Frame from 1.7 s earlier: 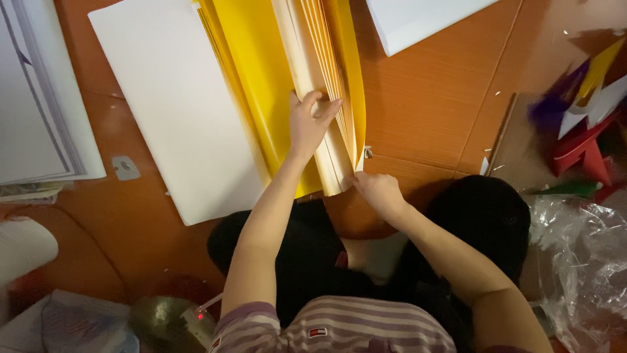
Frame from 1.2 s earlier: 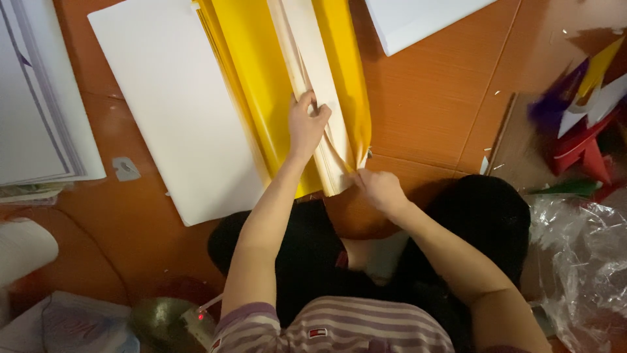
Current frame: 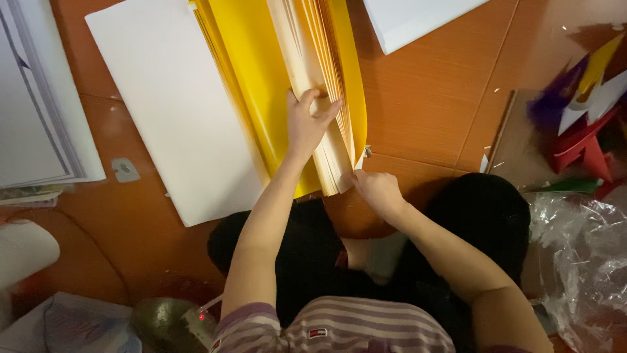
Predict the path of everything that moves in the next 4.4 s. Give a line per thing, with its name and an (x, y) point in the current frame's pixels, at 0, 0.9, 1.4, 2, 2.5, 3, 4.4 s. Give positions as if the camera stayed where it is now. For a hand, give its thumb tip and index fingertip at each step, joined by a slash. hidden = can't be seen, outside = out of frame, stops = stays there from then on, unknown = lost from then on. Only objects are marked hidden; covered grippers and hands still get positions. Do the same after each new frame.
left hand: (343, 104)/(324, 97) (321, 108)/(317, 103) (328, 96)/(323, 93) (349, 105)/(325, 94) (347, 106)/(321, 93) (345, 105)/(320, 92) (321, 113)/(315, 73)
right hand: (353, 177)/(361, 180) (360, 168)/(369, 175) (357, 178)/(361, 176) (354, 177)/(360, 181) (354, 178)/(360, 181) (356, 176)/(361, 177) (373, 154)/(389, 165)

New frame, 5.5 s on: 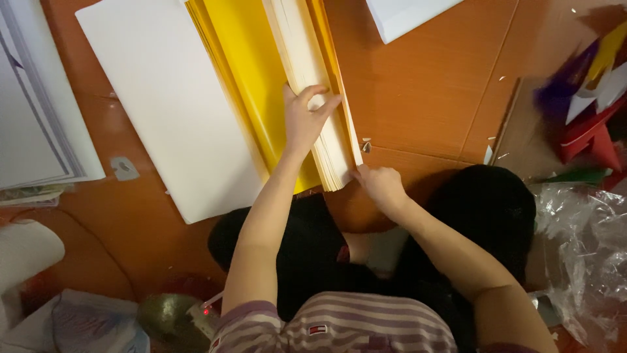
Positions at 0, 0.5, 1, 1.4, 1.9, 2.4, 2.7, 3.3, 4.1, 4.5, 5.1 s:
stack of yellow sheets with white backs: (233, 96) (234, 97) (233, 97) (232, 97) (232, 96) (231, 97) (231, 97) (230, 97) (227, 99) (214, 113) (159, 166)
left hand: (342, 99)/(326, 92) (345, 99)/(322, 90) (344, 98)/(323, 91) (343, 99)/(322, 91) (343, 98)/(324, 90) (343, 99)/(323, 90) (342, 99)/(321, 90) (342, 100)/(322, 93) (344, 100)/(320, 96) (335, 107)/(326, 97) (180, 156)/(172, 153)
right hand: (353, 173)/(366, 175) (355, 174)/(368, 177) (355, 173)/(368, 178) (353, 174)/(367, 179) (353, 174)/(368, 177) (352, 174)/(368, 177) (352, 174)/(367, 178) (351, 173)/(367, 178) (353, 178)/(362, 179) (341, 180)/(355, 182) (340, 173)/(345, 172)

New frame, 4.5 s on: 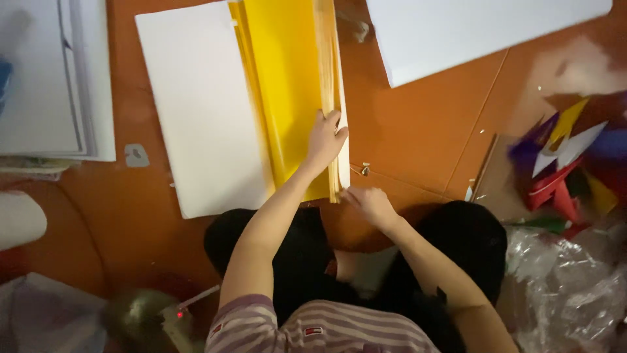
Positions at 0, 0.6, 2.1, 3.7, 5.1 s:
stack of yellow sheets with white backs: (253, 106) (218, 117) outside (479, 18) (479, 18)
left hand: (346, 129)/(339, 119) (201, 147)/(194, 143) (295, 37)/outside (323, 161)/(319, 158) (390, 270)/(388, 267)
right hand: (341, 194)/(353, 198) (341, 187)/(346, 187) (464, 62)/(467, 29) (478, 189)/(472, 170) outside

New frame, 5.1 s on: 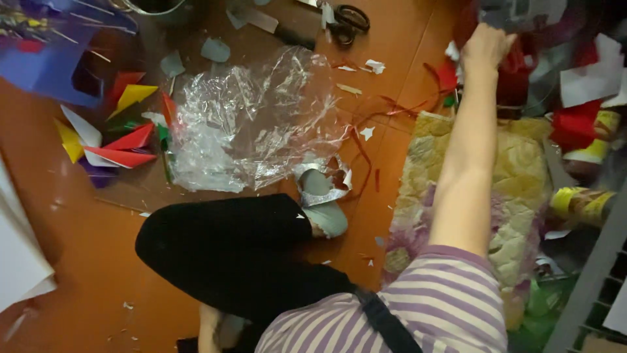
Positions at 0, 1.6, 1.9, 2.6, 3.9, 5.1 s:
small printed paper note: hidden hidden (390, 88) hidden (278, 119) (279, 118)
left hand: (229, 290)/(233, 286) (238, 296)/(241, 303) (243, 298)/(239, 293) (175, 294)/(169, 288) (207, 234)/(201, 224) (206, 234)/(201, 225)

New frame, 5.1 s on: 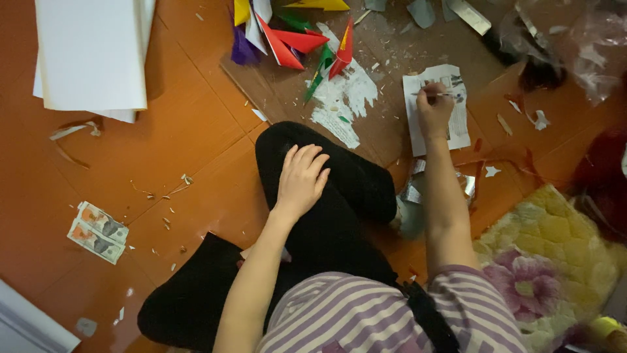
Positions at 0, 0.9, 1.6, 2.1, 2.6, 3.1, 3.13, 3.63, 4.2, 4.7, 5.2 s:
stack of purple sheets with white backs: (27, 324) (27, 324) (27, 324) (27, 324) (27, 324) (27, 324) (27, 324) (27, 324) (27, 324) (27, 324) (28, 341)
thin white pen: (438, 94) (435, 96) (440, 93) (445, 92) (446, 93) (447, 90) (447, 90) (452, 92) (343, 108) (263, 143) hidden
left hand: (329, 169)/(327, 158) (328, 168)/(327, 157) (328, 168)/(326, 157) (329, 168)/(326, 157) (328, 168)/(326, 157) (328, 168)/(327, 156) (329, 168)/(327, 156) (319, 181)/(319, 167) (156, 265)/(162, 263) (84, 331)/(64, 343) (72, 334)/(33, 348)
right hand: (422, 90)/(423, 88) (419, 92)/(418, 92) (426, 88)/(425, 88) (434, 87)/(434, 86) (427, 84)/(428, 81) (428, 81)/(429, 79) (429, 81)/(430, 79) (447, 81)/(450, 76) (344, 114)/(330, 103) (254, 148)/(257, 144) (182, 91)/(179, 96)

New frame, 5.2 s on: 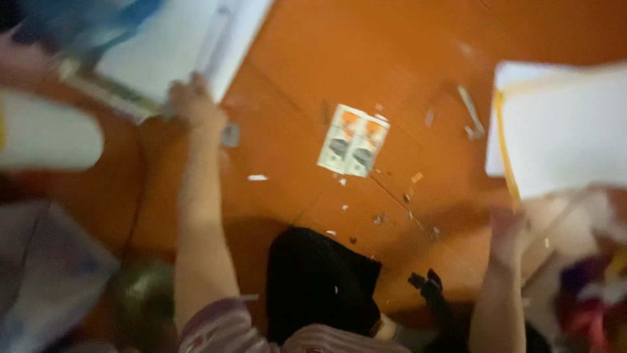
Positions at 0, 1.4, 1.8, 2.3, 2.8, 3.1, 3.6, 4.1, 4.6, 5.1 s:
stack of yellow sheets with white backs: (568, 132) (583, 134) (579, 150) stops
stack of purple sheets with white backs: (181, 44) (210, 7) (193, 15) (204, 23) (345, 97) (418, 129) (429, 151) (425, 149) (428, 152) (403, 143)
folded stack of white paper: (529, 75) outside outside outside outside outside outside outside hidden hidden
beige tie strip: (470, 110) (470, 110) (423, 92) (295, 149) (154, 212) stops
left hand: (216, 110)/(195, 75) (225, 114)/(213, 74) (210, 106)/(204, 82) (227, 91)/(221, 77) (379, 151)/(368, 131) (442, 212)/(435, 191) (362, 183)/(359, 167) (365, 182)/(366, 167) (378, 165)/(371, 158) (306, 140)/(291, 123)
right hand: (528, 214)/(517, 204) (548, 146)/(537, 148) (406, 129)/(414, 128) (388, 199)/(395, 180) (381, 205)/(391, 192) (438, 235)/(434, 222) (441, 229)/(450, 220) (442, 182)/(448, 184) (425, 177)/(430, 173) (425, 191)/(438, 184)

